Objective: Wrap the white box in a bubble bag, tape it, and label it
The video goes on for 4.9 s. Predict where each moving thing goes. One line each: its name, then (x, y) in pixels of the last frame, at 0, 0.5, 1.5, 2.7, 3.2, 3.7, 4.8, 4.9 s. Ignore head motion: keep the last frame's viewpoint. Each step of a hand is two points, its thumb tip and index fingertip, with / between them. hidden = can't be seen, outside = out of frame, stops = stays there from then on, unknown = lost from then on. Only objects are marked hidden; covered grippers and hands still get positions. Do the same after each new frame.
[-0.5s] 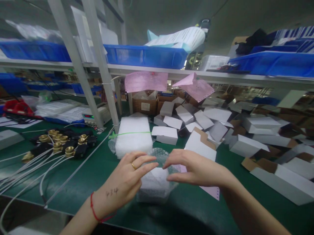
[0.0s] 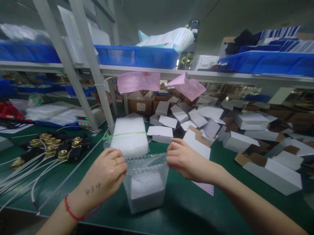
clear bubble bag: (147, 181) (147, 180) (149, 180) (151, 186) (149, 191) (149, 190) (149, 187) (148, 187)
left hand: (123, 165)/(121, 176) (123, 181)/(120, 184) (120, 166)/(116, 168) (142, 194)/(147, 176) (140, 191)/(140, 187) (137, 177)/(130, 191) (133, 177)/(130, 169) (132, 173)/(129, 169)
right hand: (171, 163)/(174, 173) (171, 182)/(170, 176) (177, 162)/(179, 162) (166, 169)/(168, 172) (164, 194)/(159, 184) (163, 177)/(171, 187) (167, 189)/(164, 167) (168, 181)/(165, 167)

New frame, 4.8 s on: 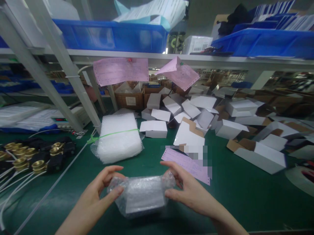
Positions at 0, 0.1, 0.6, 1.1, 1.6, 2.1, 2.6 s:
left hand: (124, 186)/(121, 175) (123, 182)/(120, 175) (122, 177)/(121, 172) (119, 181)/(118, 175) (125, 174)/(117, 183) (126, 201)/(131, 182) (127, 189)/(121, 201)
right hand: (165, 194)/(159, 167) (165, 185)/(160, 168) (167, 173)/(165, 171) (168, 179)/(178, 181) (163, 175)/(168, 174) (159, 205)/(156, 181) (163, 192)/(166, 195)

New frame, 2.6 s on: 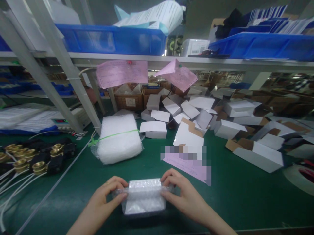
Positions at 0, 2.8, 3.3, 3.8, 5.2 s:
small white box: (145, 198) (266, 186) (258, 188) (282, 187) (280, 175)
clear bubble bag: (145, 196) (264, 185) (257, 188) (281, 186) (277, 173)
red tape dispenser: (301, 178) (301, 178) (301, 178) (308, 183) (302, 200)
right hand: (163, 191)/(166, 194) (268, 175)/(278, 190) (268, 185)/(277, 196) outside outside/(295, 174)

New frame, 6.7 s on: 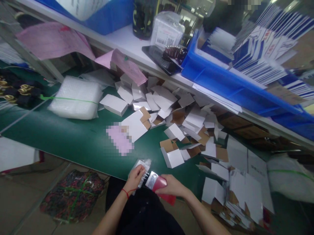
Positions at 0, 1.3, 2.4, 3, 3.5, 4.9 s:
small white box: (141, 171) (138, 171) (128, 168) (131, 177) (131, 176) (111, 170)
clear bubble bag: (141, 170) (139, 170) (129, 167) (131, 176) (132, 175) (113, 171)
red tape dispenser: (159, 187) (158, 183) (147, 177) (146, 184) (157, 186) (128, 173)
left hand: (145, 168)/(142, 174) (140, 161)/(138, 159) (126, 156)/(124, 156) (131, 163)/(129, 163) (132, 164)/(132, 161) (109, 153)/(107, 158)
right hand: (155, 193)/(158, 185) (153, 183)/(160, 183) (141, 173)/(148, 174) (139, 182)/(147, 181) (148, 183)/(156, 182) (119, 173)/(129, 172)

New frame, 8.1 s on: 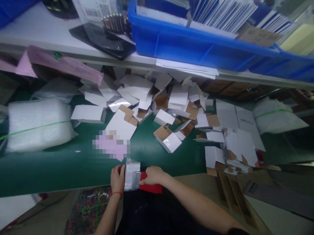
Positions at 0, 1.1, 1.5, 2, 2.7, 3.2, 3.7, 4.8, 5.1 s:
small white box: (132, 176) (115, 176) (116, 176) (137, 175) (129, 176) (118, 177) (114, 173) (114, 172) (128, 169)
clear bubble bag: (132, 175) (115, 176) (116, 176) (139, 175) (130, 176) (118, 177) (114, 172) (114, 171) (128, 168)
red tape dispenser: (148, 182) (126, 185) (135, 182) (155, 180) (157, 184) (136, 183) (133, 185) (153, 183) (155, 182)
left hand: (126, 166)/(124, 166) (110, 172)/(109, 170) (110, 172)/(108, 170) (130, 169)/(130, 171) (125, 167)/(123, 165) (111, 167)/(110, 166) (108, 171)/(114, 160) (116, 170)/(108, 167) (126, 172)/(122, 162)
right hand: (141, 184)/(148, 177) (117, 187)/(127, 180) (129, 183)/(137, 177) (147, 183)/(155, 176) (146, 185)/(154, 179) (129, 182)/(135, 178) (125, 184)/(134, 178) (149, 177)/(154, 182) (152, 177)/(155, 184)

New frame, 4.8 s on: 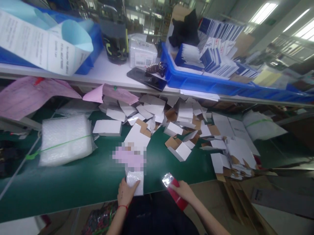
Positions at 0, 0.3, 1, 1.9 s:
small white box: (135, 183) (148, 178) (159, 184) (159, 184)
clear bubble bag: (135, 181) (148, 177) (158, 185) (158, 185)
red tape dispenser: (175, 191) (176, 189) (185, 195) (184, 190)
left hand: (137, 180)/(128, 178) (146, 182)/(142, 172) (168, 188)/(168, 191) (140, 185)/(139, 192)
right hand: (170, 184)/(175, 190) (172, 184)/(176, 191) (183, 201)/(187, 197) (178, 191)/(184, 188)

